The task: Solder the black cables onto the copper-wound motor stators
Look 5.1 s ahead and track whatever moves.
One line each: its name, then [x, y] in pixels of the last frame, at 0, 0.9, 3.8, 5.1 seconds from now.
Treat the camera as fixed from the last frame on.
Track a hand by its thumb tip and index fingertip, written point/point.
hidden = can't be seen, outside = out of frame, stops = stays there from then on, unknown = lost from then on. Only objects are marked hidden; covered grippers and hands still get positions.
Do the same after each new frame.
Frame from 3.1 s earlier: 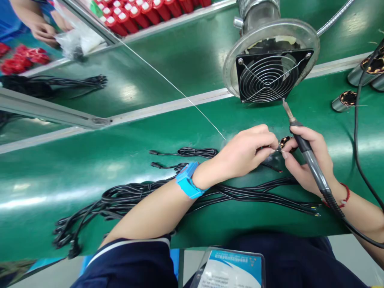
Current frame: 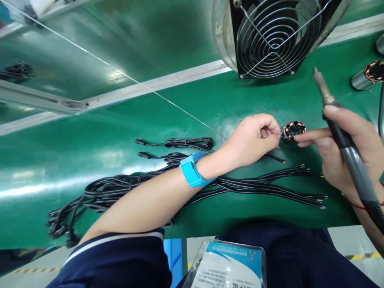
soldering iron: [346, 144] [311, 144] [366, 164] [323, 133]
thin silver solder wire: [138, 82] [147, 74] [144, 84] [142, 76]
right hand: [311, 141]/[319, 109] [292, 143]/[288, 124] [328, 162]/[333, 137] [298, 136]/[303, 114]

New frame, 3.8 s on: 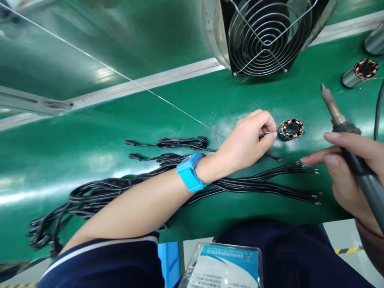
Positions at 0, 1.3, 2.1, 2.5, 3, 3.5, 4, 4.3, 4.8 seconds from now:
soldering iron: [357, 158] [316, 130] [305, 133] [302, 135] [303, 136] [375, 99] [352, 112] [306, 129] [314, 132]
copper-wound motor stator: [291, 130] [288, 128] [289, 133] [285, 133] [283, 138] [243, 98] stops
copper-wound motor stator: [361, 73] [361, 73] [361, 73] [361, 73] [361, 73] [366, 71] [295, 116] [280, 126] [288, 137]
thin silver solder wire: [132, 82] [130, 74] [106, 59] stops
left hand: [267, 135]/[271, 138] [266, 131]/[271, 133] [273, 128]/[266, 133] [281, 130]/[272, 133] [277, 142]/[276, 149] [221, 59]/[234, 60] [262, 112]/[267, 125] [270, 124]/[263, 133] [275, 139]/[270, 146]
right hand: [321, 158]/[326, 133] [292, 134]/[296, 111] [284, 142]/[284, 111] [281, 142]/[282, 112] [280, 135]/[281, 113] [348, 106]/[365, 70] [324, 113]/[330, 81] [297, 137]/[286, 113] [303, 145]/[291, 116]

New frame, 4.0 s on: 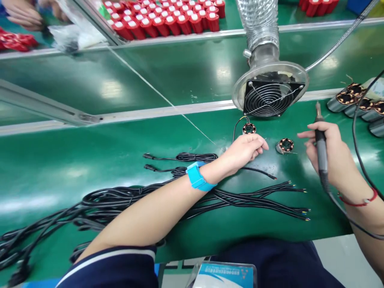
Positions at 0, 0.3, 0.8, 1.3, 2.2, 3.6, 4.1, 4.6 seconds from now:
soldering iron: [321, 146] [293, 156] [299, 158] [290, 167] [298, 162] [291, 167] [299, 162] [313, 159]
copper-wound motor stator: [285, 146] [275, 152] [281, 160] [279, 163] [285, 159] [280, 162] [285, 157] [286, 156]
short bundled black cable: [182, 171] [182, 171] [182, 171] [182, 171] [182, 171] [182, 171] [183, 172] [193, 168]
left hand: [262, 141]/[266, 151] [267, 150]/[262, 157] [271, 161]/[267, 167] [263, 141]/[260, 151] [274, 154]/[272, 156] [271, 148]/[270, 155] [260, 179]/[262, 177] [279, 164]/[274, 167]
right hand: [305, 146]/[305, 127] [287, 161]/[279, 144] [292, 168]/[282, 146] [277, 171]/[273, 154] [278, 169]/[282, 146] [276, 171]/[274, 150] [288, 165]/[283, 143] [290, 163]/[300, 140]

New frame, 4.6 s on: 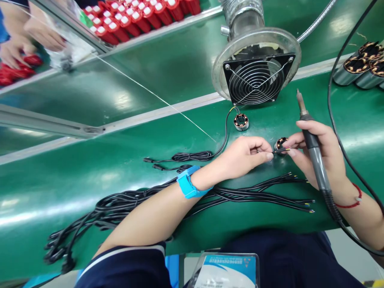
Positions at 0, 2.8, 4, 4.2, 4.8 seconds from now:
soldering iron: [313, 146] hidden [299, 146] [301, 147] [325, 143]
short bundled black cable: [184, 169] [193, 166] [187, 169] [187, 169] [191, 168]
thin silver solder wire: [159, 98] [159, 98] [157, 111] [164, 107] [169, 112]
left hand: [275, 156]/[270, 159] [266, 141]/[265, 145] [267, 141]/[265, 143] [271, 146]/[271, 150] [266, 153]/[269, 157]

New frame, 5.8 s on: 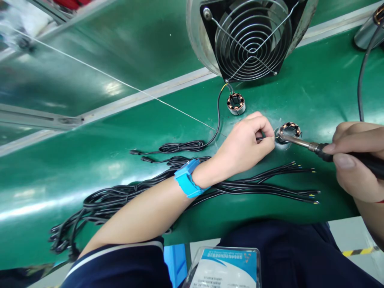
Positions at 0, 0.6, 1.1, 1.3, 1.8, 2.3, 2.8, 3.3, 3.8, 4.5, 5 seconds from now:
soldering iron: [342, 156] [332, 127] [305, 133] [305, 131] [304, 138] [315, 135] [308, 138] [304, 135] [342, 172] [332, 176] [335, 175]
thin silver solder wire: [132, 87] [130, 84] [142, 88] [138, 92] [124, 92] [133, 70] [133, 72] [138, 76] [143, 78] [161, 86] [163, 86]
left hand: [265, 139]/[268, 144] [265, 139]/[270, 144] [263, 136]/[268, 140] [267, 133]/[269, 138] [268, 131]/[272, 133] [274, 134]/[276, 138] [269, 135]/[275, 143] [265, 134]/[271, 141] [266, 134]/[271, 142] [266, 132]/[270, 141] [265, 130]/[271, 138]
right hand: [327, 151]/[324, 156] [302, 132]/[321, 89] [281, 135]/[277, 108] [281, 130]/[277, 105] [280, 139]/[278, 113] [282, 137]/[292, 107] [284, 145]/[279, 117] [282, 134]/[275, 111] [315, 168]/[327, 146] [304, 176]/[306, 165] [305, 173]/[314, 159]

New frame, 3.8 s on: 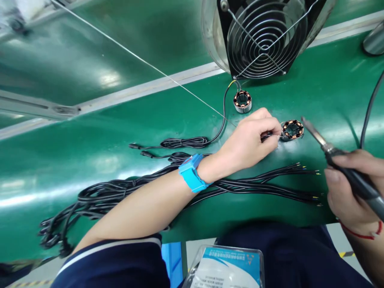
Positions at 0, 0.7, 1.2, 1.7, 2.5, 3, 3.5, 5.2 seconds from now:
soldering iron: [351, 174] [340, 178] [343, 177] [330, 158] [313, 133] [304, 140] [308, 138] [341, 138]
copper-wound motor stator: [242, 102] [242, 102] [242, 102] [242, 102] [242, 102] [242, 102] [242, 102] [204, 77]
copper-wound motor stator: [292, 130] [292, 130] [292, 130] [292, 130] [289, 129] [287, 136] [286, 137] [196, 69]
short bundled black cable: [179, 158] [181, 157] [181, 157] [180, 157] [178, 157] [172, 156] [167, 157] [192, 149]
thin silver solder wire: [153, 68] [171, 78] [173, 78] [170, 71] [152, 68] [127, 78] stops
left hand: [272, 133]/[277, 141] [272, 131]/[276, 140] [272, 130]/[277, 138] [272, 130]/[277, 138] [271, 131]/[278, 129] [273, 130]/[270, 134] [274, 137]/[268, 138] [199, 76]/[205, 76]
right hand: [321, 169]/[339, 148] [310, 177]/[314, 166] [311, 174]/[322, 160] unknown

